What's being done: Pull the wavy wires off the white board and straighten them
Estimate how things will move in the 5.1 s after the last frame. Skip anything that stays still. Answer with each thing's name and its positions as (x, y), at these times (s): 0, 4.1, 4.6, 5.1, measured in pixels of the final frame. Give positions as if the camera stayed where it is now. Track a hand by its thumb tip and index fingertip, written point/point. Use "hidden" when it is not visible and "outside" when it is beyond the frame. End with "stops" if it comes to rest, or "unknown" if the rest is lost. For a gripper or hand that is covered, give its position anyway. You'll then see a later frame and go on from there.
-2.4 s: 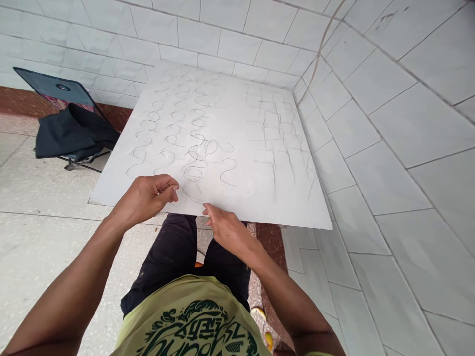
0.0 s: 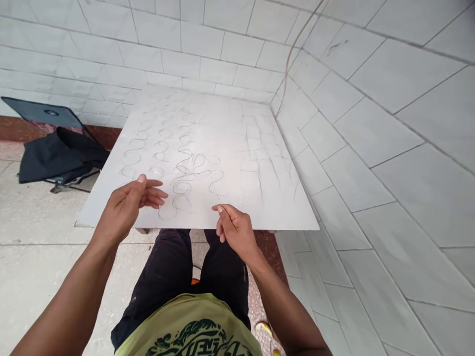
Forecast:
thin wavy metal wire: hidden (206, 125) (212, 127) (229, 146)
right hand: (220, 208)/(211, 210) (213, 125)/(216, 120) (219, 128)/(220, 126) (236, 147)/(234, 147)

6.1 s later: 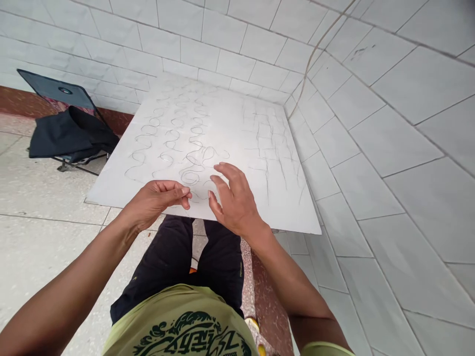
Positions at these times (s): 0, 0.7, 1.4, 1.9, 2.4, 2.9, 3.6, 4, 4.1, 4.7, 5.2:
thin wavy metal wire: (199, 199) (191, 193) (190, 201) (189, 204) (186, 201) (191, 206) (188, 201) (182, 200) stops
left hand: (190, 190)/(189, 199) (184, 192)/(184, 202) (190, 204)/(187, 215) (183, 210)/(188, 216) (185, 204)/(193, 204) (186, 207)/(186, 211) (173, 207)/(182, 197) (167, 196)/(175, 194) (166, 194)/(175, 192) (167, 188)/(172, 187) (167, 188)/(171, 187)
right hand: (211, 193)/(204, 182) (200, 193)/(199, 199) (201, 193)/(202, 200) (200, 192)/(202, 201) (195, 198)/(195, 203) (199, 205)/(194, 199) (211, 187)/(206, 196) (207, 205)/(192, 200) (209, 206)/(197, 206) (202, 205)/(208, 209) (210, 217)/(199, 210)

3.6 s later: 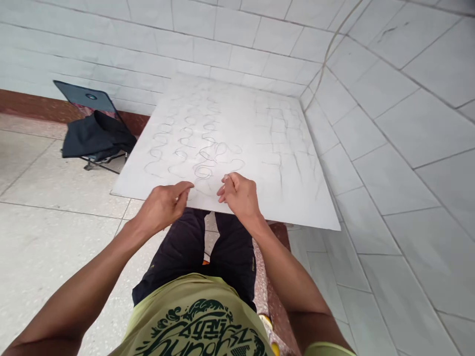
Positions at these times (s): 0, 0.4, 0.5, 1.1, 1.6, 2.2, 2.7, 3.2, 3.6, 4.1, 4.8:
thin wavy metal wire: (203, 193) (198, 192) (198, 192) (200, 191) (198, 192) (202, 193) (203, 188) (203, 194) (205, 196) (221, 194) (218, 203)
left hand: (190, 196)/(198, 188) (185, 187)/(191, 186) (183, 185)/(191, 184) (184, 179)/(188, 179) (184, 179)/(187, 179) (192, 188)/(197, 183) (199, 192)/(201, 190) (191, 187)/(196, 183) (193, 170)/(199, 176) (199, 182)/(203, 178) (209, 189)/(215, 185)
right hand: (225, 179)/(220, 188) (222, 196)/(207, 192) (223, 197)/(212, 197) (216, 197)/(222, 202) (224, 209)/(213, 202) (208, 202)/(215, 195) (207, 201)/(203, 189) (213, 208)/(208, 209) (214, 210)/(209, 216) (227, 206)/(218, 215) (224, 216)/(214, 222)

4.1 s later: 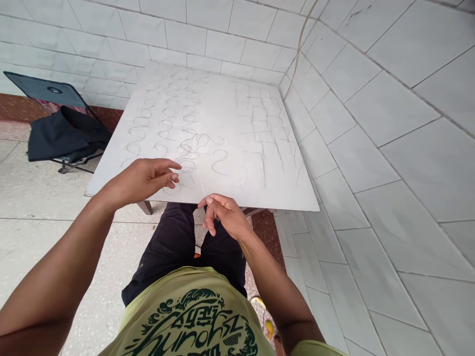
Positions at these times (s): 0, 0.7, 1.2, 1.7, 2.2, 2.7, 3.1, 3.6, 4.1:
thin wavy metal wire: (201, 186) (199, 195) (201, 195) (203, 191) (200, 194) stops
left hand: (177, 176)/(182, 172) (189, 182)/(196, 178) (189, 179)/(196, 176) (180, 180)/(182, 169) (204, 172)/(206, 166) (199, 171)/(201, 169) (195, 168)/(198, 167) (197, 167)/(200, 166) (200, 167)/(203, 166)
right hand: (208, 198)/(200, 208) (205, 208)/(196, 214) (216, 207)/(199, 214) (214, 205)/(204, 208) (207, 211)/(197, 211) (203, 215)/(194, 211) (205, 212)/(197, 211) (216, 209)/(207, 226) (218, 214)/(194, 227)

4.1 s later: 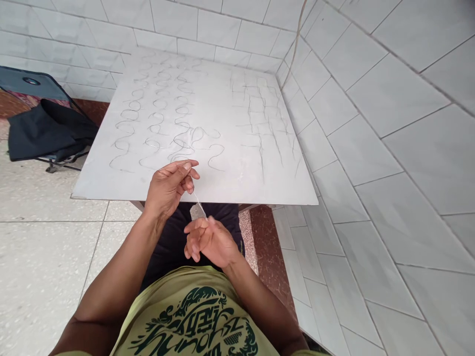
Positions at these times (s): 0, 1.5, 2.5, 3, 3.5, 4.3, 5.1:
thin wavy metal wire: (196, 196) (208, 196) (241, 115) (231, 83) (234, 89) hidden hidden
left hand: (194, 165)/(198, 164) (211, 171)/(215, 170) (169, 223)/(172, 219) unknown
right hand: (215, 214)/(190, 230) (209, 209)/(207, 219) (250, 131)/(244, 128) (234, 104)/(234, 98) (239, 91)/(242, 95) (218, 134)/(217, 131) (222, 132)/(219, 133)

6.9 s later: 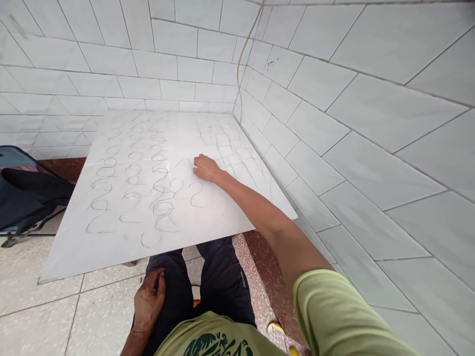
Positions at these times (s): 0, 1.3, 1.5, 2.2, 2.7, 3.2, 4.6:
thin wavy metal wire: (190, 170) (169, 230) (165, 229) (165, 225) (174, 224) (177, 228) (172, 234)
left hand: (162, 275)/(164, 270) (153, 234)/(162, 238) (152, 233)/(159, 241) (157, 222)/(152, 251) (170, 228)/(163, 251) (174, 237)/(173, 255) (161, 245)/(171, 237)
right hand: (196, 168)/(196, 167) (179, 234)/(176, 236) (169, 233)/(169, 235) (172, 232)/(177, 241) (177, 230)/(182, 239) (179, 230)/(184, 240) (184, 245)/(172, 246)

